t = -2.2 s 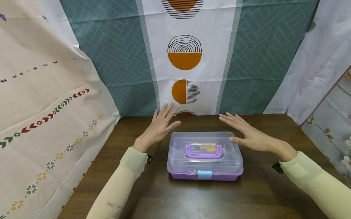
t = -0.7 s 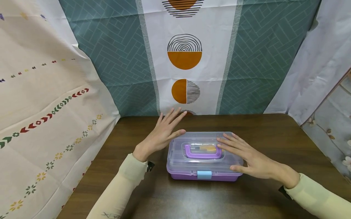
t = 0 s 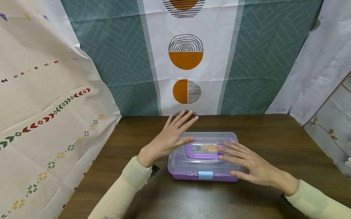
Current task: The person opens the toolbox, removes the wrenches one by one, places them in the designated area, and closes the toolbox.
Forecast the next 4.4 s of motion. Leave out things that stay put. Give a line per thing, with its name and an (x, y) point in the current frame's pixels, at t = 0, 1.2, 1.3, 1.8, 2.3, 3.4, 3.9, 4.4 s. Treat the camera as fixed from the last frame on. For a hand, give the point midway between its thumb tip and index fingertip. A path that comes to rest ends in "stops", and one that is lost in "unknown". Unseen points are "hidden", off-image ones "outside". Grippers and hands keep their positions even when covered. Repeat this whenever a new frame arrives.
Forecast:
left hand: (194, 128) (202, 139) (203, 141) (210, 155) (218, 173) (216, 185) (215, 188) (214, 190)

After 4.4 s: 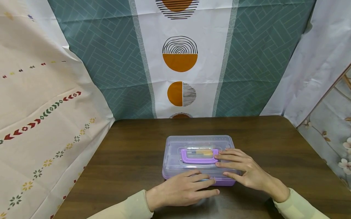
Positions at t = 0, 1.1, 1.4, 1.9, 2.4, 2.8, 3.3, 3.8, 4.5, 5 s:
left hand: (210, 195) (209, 199) (209, 197) (206, 189) (206, 191) (206, 191) (205, 190) (204, 190) (205, 198) (205, 197)

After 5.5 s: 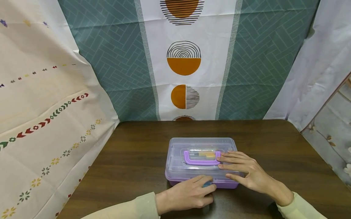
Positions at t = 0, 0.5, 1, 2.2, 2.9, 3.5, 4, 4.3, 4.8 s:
left hand: (206, 199) (207, 200) (208, 203) (209, 207) (206, 206) (206, 205) (206, 204) (206, 202) (205, 201)

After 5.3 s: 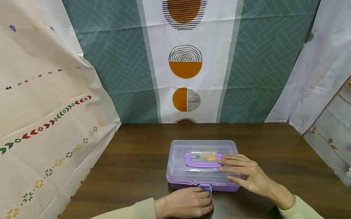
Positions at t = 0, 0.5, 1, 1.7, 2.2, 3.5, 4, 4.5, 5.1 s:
left hand: (207, 208) (209, 208) (210, 195) (198, 176) (193, 173) (186, 172) stops

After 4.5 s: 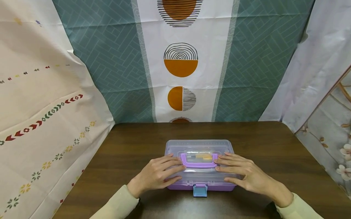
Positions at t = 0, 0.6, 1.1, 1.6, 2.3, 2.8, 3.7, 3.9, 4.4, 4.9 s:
left hand: (182, 173) (182, 174) (182, 173) (182, 171) (182, 168) (181, 171) (180, 169) (180, 167) (179, 166) (179, 164)
right hand: (219, 174) (219, 175) (220, 174) (220, 171) (220, 166) (219, 164) (220, 163) (221, 162) (223, 160) (235, 152)

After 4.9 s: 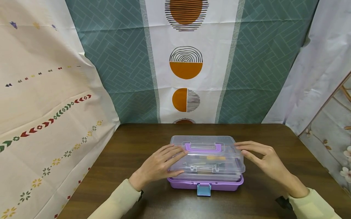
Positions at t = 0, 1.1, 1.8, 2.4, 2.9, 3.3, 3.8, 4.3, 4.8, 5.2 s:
purple toolbox with clear lid: (205, 163) (205, 163) (205, 162) (205, 162) (205, 162) (205, 161) (205, 157) stops
left hand: (184, 163) (183, 159) (184, 158) (183, 156) (183, 153) (183, 144) (183, 132) (182, 124) (182, 118) (181, 116)
right hand: (239, 152) (237, 156) (231, 156) (231, 156) (232, 155) (233, 159) stops

